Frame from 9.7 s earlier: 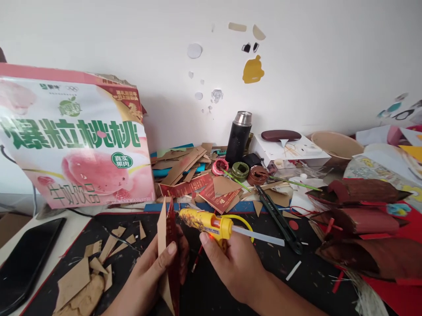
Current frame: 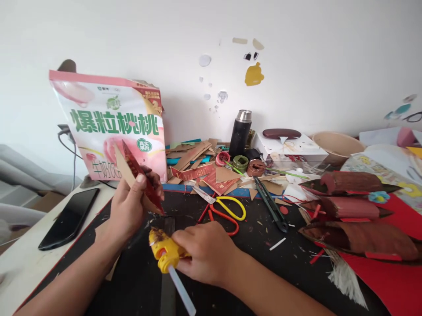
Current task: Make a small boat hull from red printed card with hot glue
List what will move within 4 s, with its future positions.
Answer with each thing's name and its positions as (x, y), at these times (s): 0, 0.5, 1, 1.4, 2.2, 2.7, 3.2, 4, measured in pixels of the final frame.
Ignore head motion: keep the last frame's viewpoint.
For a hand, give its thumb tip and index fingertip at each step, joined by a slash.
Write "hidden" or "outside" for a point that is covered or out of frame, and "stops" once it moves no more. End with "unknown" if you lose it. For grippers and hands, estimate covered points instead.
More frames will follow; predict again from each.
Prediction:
yellow hot glue gun: (166, 250) (162, 268) (172, 277) stops
red printed card boat hull: (138, 178) (164, 175) (173, 197) (186, 210) (187, 228) (185, 232) (182, 241) (180, 243)
left hand: (145, 174)/(150, 174) (172, 170)/(177, 170) (183, 177)/(187, 182) (198, 192)/(193, 186) (198, 200)/(192, 203) (198, 198)/(192, 202) (196, 199)/(193, 208) (196, 203)/(193, 211)
right hand: (170, 261)/(178, 247) (166, 285)/(172, 252) (180, 237)/(180, 236) (203, 194)/(203, 200) (203, 203)/(205, 211) (205, 199)/(203, 203) (205, 204)/(207, 213) (202, 204)/(206, 214)

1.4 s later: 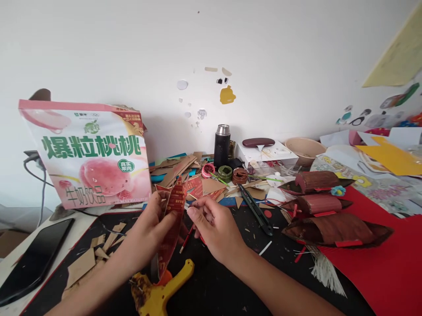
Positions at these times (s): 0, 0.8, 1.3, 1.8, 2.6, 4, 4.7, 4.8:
red printed card boat hull: (171, 228) (174, 246) (171, 252) (168, 261) (167, 265) stops
left hand: (182, 207)/(177, 201) (184, 215)/(178, 219) (183, 213)/(178, 218) (181, 215)/(179, 224) (182, 219)/(180, 227) (182, 220)/(183, 228) stops
right hand: (187, 209)/(189, 214) (189, 218)/(192, 226) (190, 214)/(189, 218) (190, 218)/(193, 227) (188, 219)/(192, 228) stops

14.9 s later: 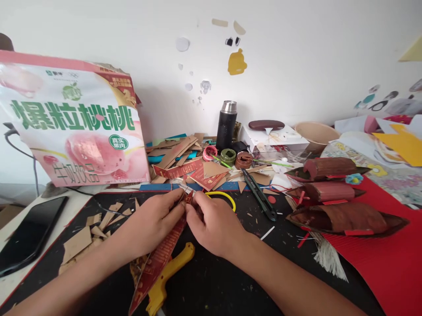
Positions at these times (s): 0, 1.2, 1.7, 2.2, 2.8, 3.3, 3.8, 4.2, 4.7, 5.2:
red printed card boat hull: (161, 252) (165, 250) (172, 240) (169, 249) (168, 248) (168, 244) (170, 242) (170, 243) (165, 249) (165, 249)
right hand: (188, 208)/(195, 215) (187, 204)/(196, 212) (184, 204)/(195, 209) (187, 203)/(196, 210) (187, 202)/(196, 210) (185, 198)/(193, 209) (195, 180)/(196, 198) (188, 197)/(190, 203) (190, 202)/(193, 212) (189, 201)/(190, 213)

